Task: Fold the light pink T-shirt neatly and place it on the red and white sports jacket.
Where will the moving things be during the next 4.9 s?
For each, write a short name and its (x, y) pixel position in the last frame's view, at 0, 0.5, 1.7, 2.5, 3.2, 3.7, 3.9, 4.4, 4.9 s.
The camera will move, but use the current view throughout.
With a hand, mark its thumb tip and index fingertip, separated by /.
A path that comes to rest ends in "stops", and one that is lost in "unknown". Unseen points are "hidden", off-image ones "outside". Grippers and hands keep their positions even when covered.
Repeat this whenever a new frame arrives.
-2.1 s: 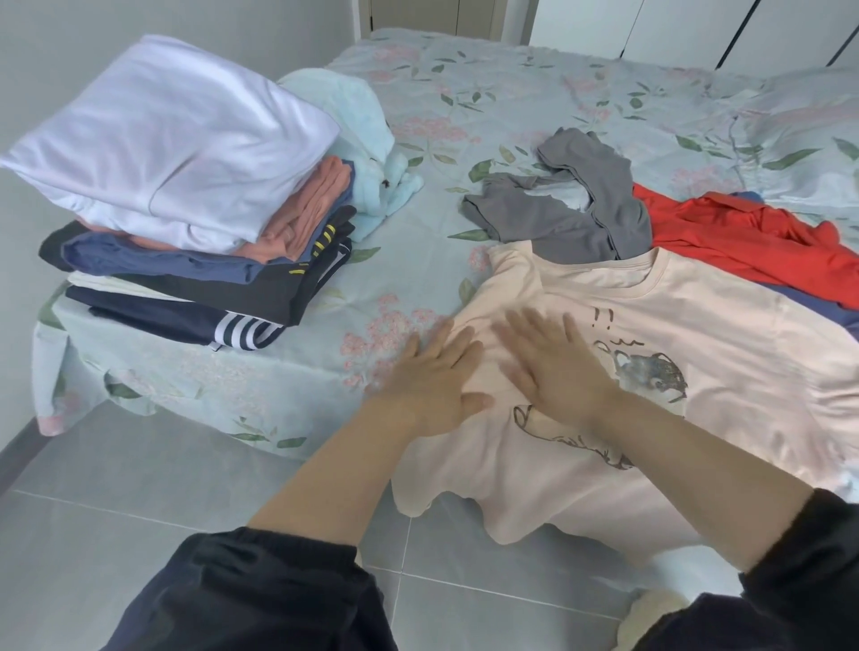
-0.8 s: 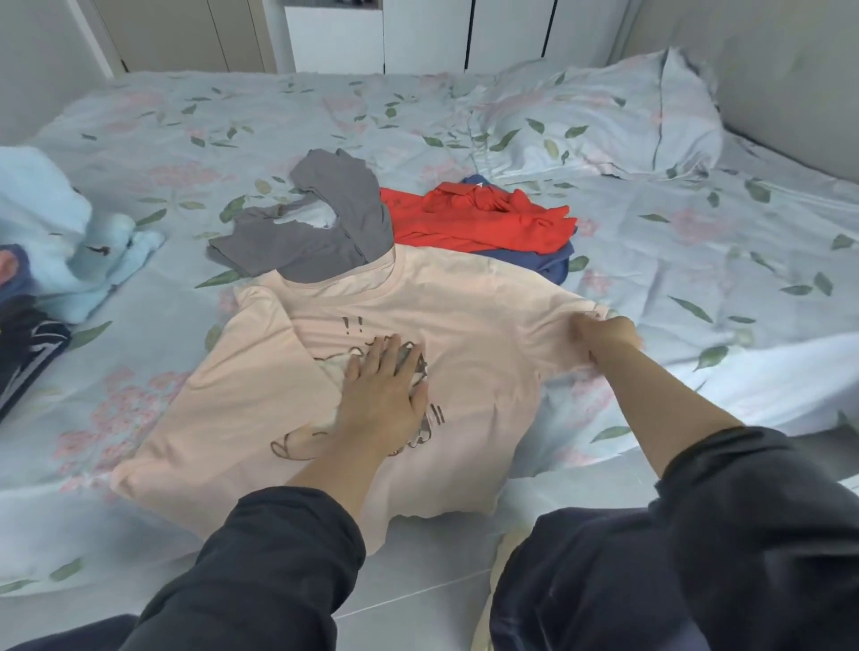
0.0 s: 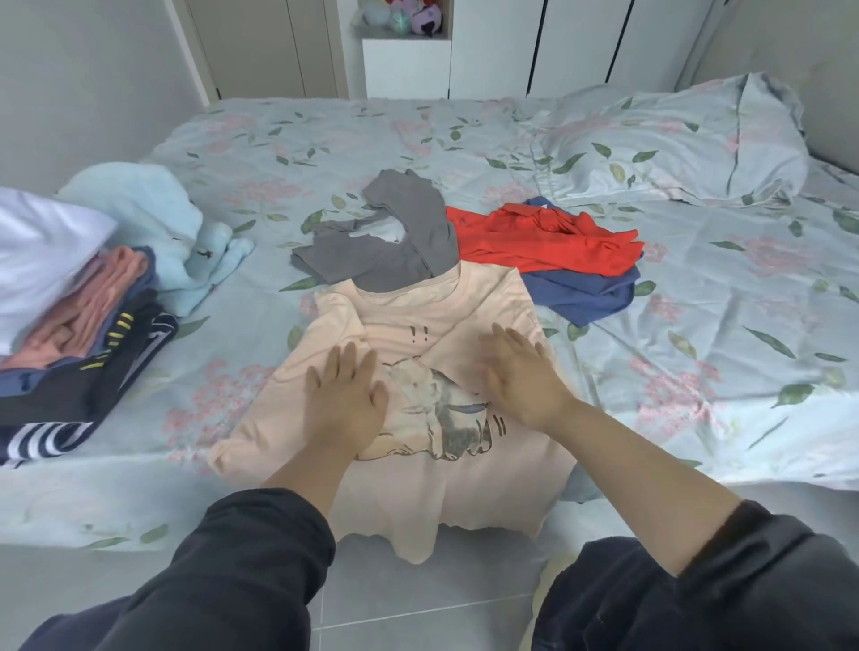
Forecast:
light pink T-shirt: (419, 396) (418, 392) (422, 370) (416, 437) (418, 394) (413, 396) (411, 396) (416, 396) (417, 403)
left hand: (374, 382)/(369, 349) (343, 342)/(340, 317) (299, 236)/(298, 238) (304, 379)/(299, 389) (299, 278)/(279, 269) (339, 320)/(341, 292) (309, 371)/(339, 336) (262, 367)/(276, 357) (259, 312)/(259, 314)
right hand: (484, 369)/(483, 337) (495, 348)/(498, 320) (508, 228)/(520, 236) (556, 341)/(549, 364) (520, 268)/(516, 269) (479, 321)/(479, 294) (504, 356)/(476, 316) (524, 332)/(504, 320) (535, 307)/(533, 315)

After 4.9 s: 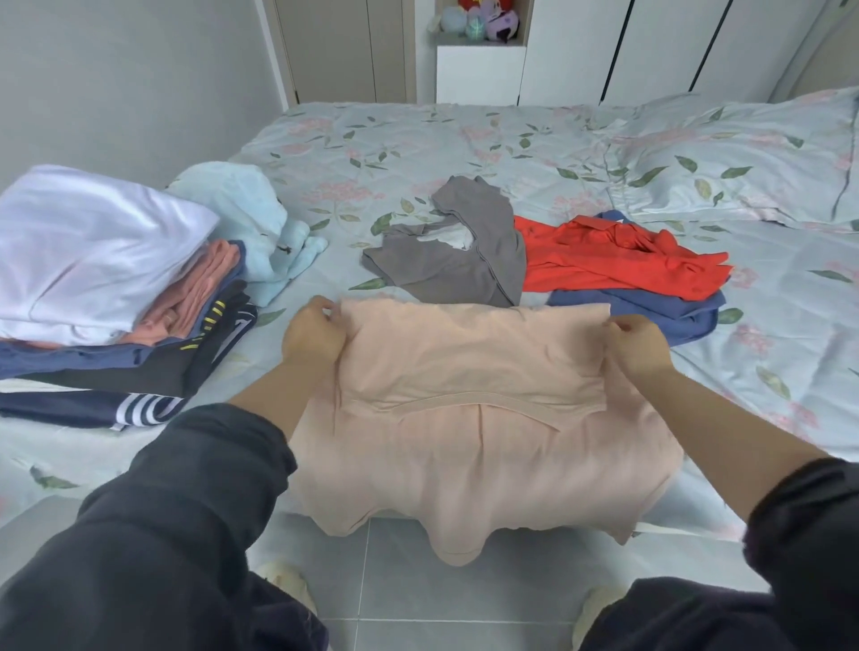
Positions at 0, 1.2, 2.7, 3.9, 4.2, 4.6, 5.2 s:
light pink T-shirt: (476, 413) (471, 412) (474, 359) (475, 403) (469, 406) (475, 411) (467, 408)
left hand: (333, 310)/(332, 311) (387, 348)/(375, 320) (339, 204)/(352, 205) (299, 399)/(326, 393) (306, 440)/(332, 434) (396, 414)/(383, 414) (435, 382)/(430, 346)
right hand: (608, 327)/(605, 335) (577, 336)/(602, 317) (588, 215)/(579, 210) (637, 386)/(624, 378) (652, 448)/(628, 439) (604, 443)/(611, 448) (598, 319)/(598, 322)

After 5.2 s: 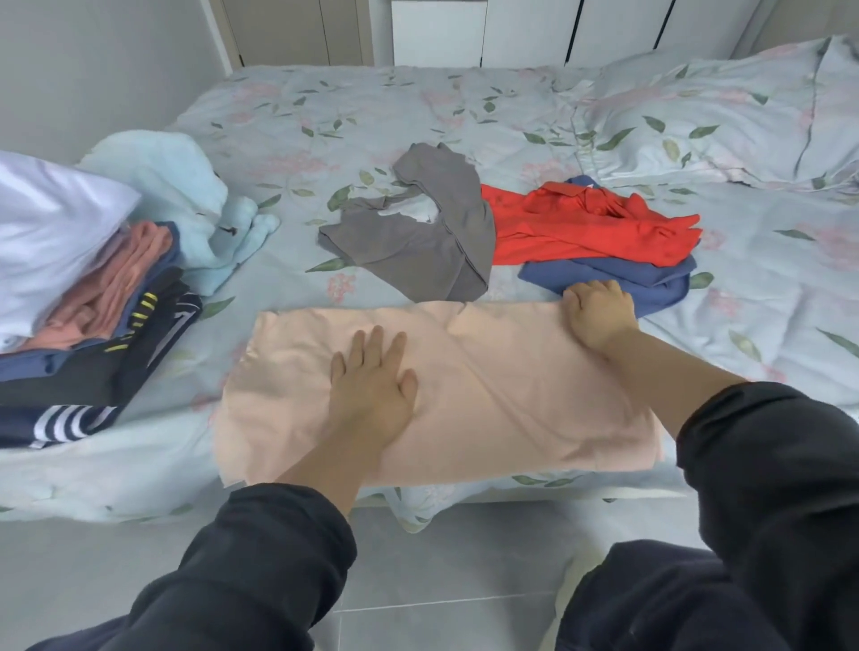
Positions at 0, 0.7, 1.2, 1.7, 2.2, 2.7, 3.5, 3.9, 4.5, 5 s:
light pink T-shirt: (440, 392) (438, 392) (439, 393) (443, 394) (438, 398) (446, 359) (457, 374) (458, 374) (457, 373) (465, 369)
left hand: (405, 368)/(398, 330) (406, 368)/(399, 329) (399, 367)/(393, 329) (280, 332)/(261, 312) (354, 343)/(358, 307) (311, 296)/(311, 281) (299, 432)/(318, 412) (302, 349)/(308, 355) (278, 317)/(274, 315) (381, 308)/(381, 281)
right hand: (572, 292)/(573, 294) (466, 367)/(462, 336) (474, 322)/(482, 286) (444, 357)/(449, 323) (497, 336)/(494, 297) (565, 300)/(557, 276) (606, 430)/(573, 404) (598, 363)/(611, 386) (614, 309)/(611, 322) (594, 293)/(605, 271)

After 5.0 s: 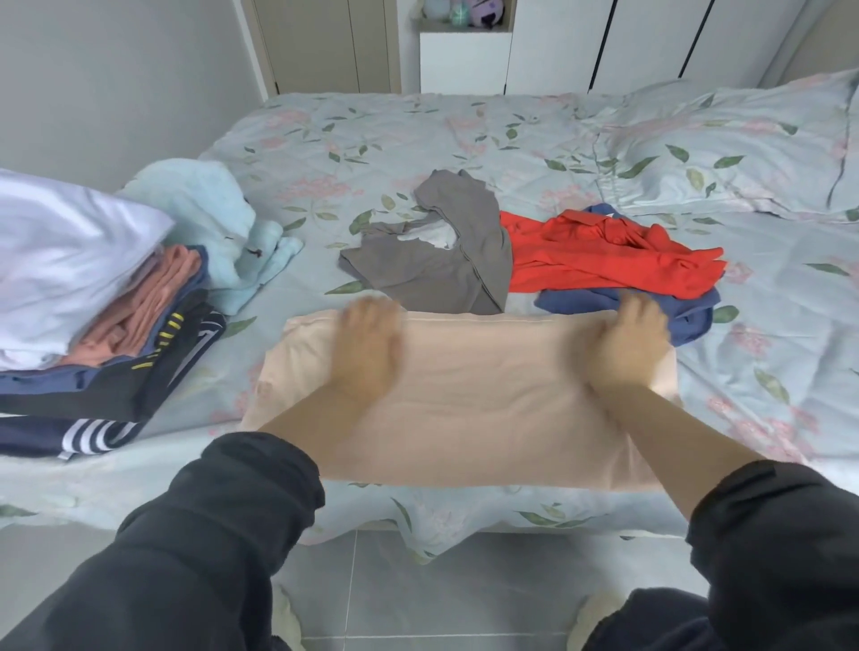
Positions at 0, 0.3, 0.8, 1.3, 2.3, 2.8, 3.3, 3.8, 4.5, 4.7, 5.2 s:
light pink T-shirt: (476, 397) (470, 400) (474, 401) (481, 404) (531, 399) (574, 400) (570, 403) (571, 399) (492, 313) (478, 367) (476, 391)
left hand: (395, 334)/(396, 307) (391, 370)/(387, 339) (281, 382)/(258, 367) (295, 388)/(292, 389) (467, 392)/(460, 359) (563, 418)/(560, 385) (489, 381)/(477, 358) (516, 408)/(515, 412) (397, 344)/(405, 328) (403, 418)/(402, 396) (405, 391)/(376, 377)
right hand: (609, 325)/(621, 304) (541, 371)/(545, 340) (440, 398)/(440, 359) (436, 404)/(447, 370) (546, 386)/(529, 378) (671, 383)/(663, 387) (633, 394)/(659, 398) (641, 421)/(646, 414) (566, 338)/(561, 327) (556, 419)/(551, 403) (524, 394)/(527, 354)

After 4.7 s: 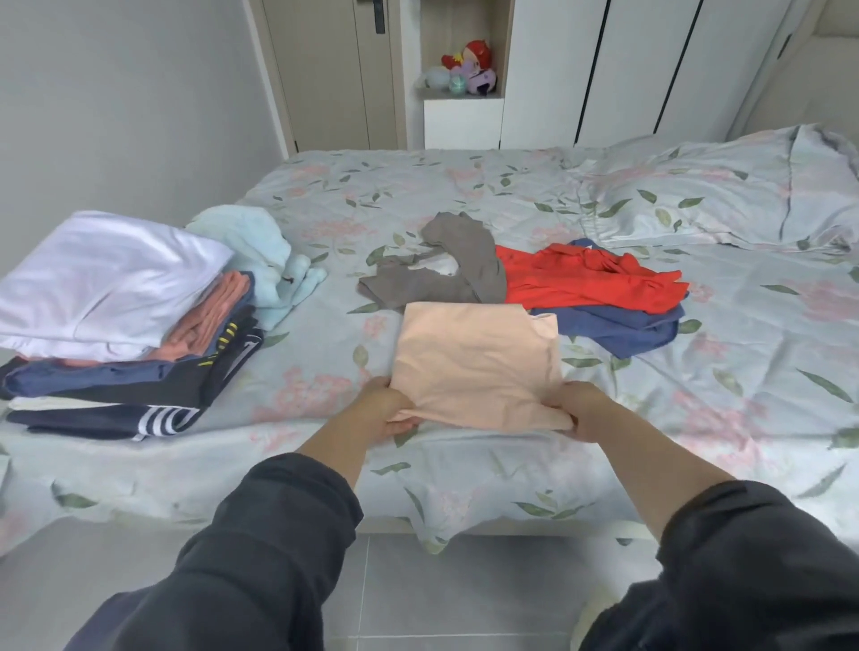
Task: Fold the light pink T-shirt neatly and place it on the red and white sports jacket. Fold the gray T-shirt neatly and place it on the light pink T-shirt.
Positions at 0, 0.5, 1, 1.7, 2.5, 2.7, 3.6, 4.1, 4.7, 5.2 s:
light pink T-shirt: (478, 366) (480, 384) (480, 378) (482, 378) (479, 341) (442, 312) (162, 234) (224, 284) (162, 264) (184, 304)
left hand: (416, 407)/(414, 392) (418, 385)/(393, 376) (382, 419)/(430, 392) (394, 442)/(441, 410) (398, 338)/(424, 330) (351, 268)/(380, 266) outside (34, 244)/(15, 264) outside (103, 275)/(90, 249)
right hand: (545, 409)/(542, 398) (516, 385)/(519, 354) (473, 454)/(479, 394) (486, 469)/(482, 401) (507, 374)/(507, 361) (520, 295)/(506, 285) (154, 208)/(126, 192) (163, 348)/(158, 302) (164, 278)/(125, 265) (135, 313)/(142, 282)

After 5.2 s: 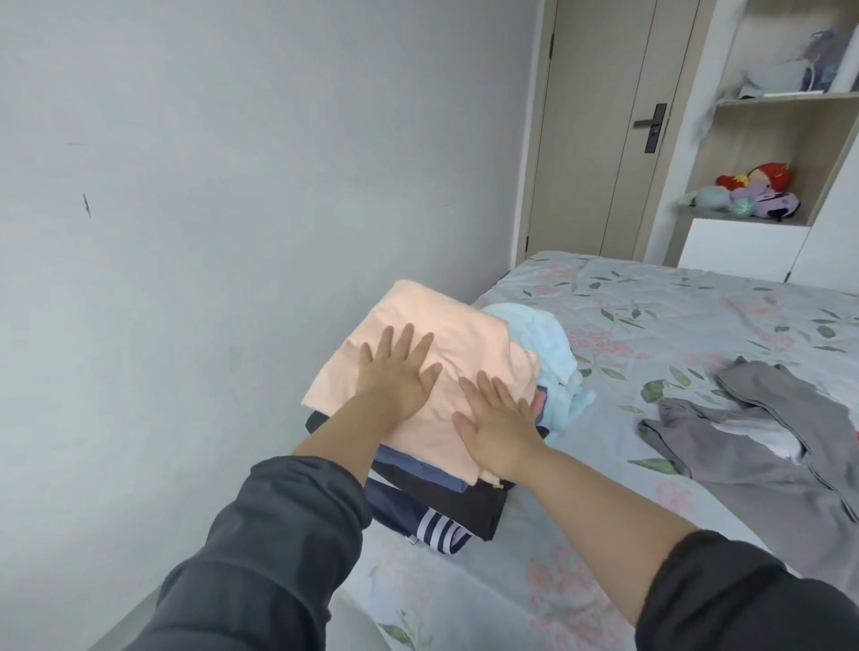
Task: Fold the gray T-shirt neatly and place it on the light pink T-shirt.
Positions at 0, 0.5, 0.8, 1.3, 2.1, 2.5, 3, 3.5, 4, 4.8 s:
light pink T-shirt: (427, 373) (411, 352) (399, 349) stops
gray T-shirt: (772, 463) (772, 463) (772, 463) (772, 463) outside (839, 555) outside outside outside outside
left hand: (435, 361)/(427, 331) (559, 412)/(557, 367) (753, 530)/(749, 463) (796, 633)/(763, 566) (793, 619)/(763, 553) (799, 625)/(764, 557) outside/(803, 569) (840, 636)/(823, 563) outside outside
right hand: (455, 410)/(461, 375) (597, 443)/(610, 397) outside outside outside outside outside outside outside outside

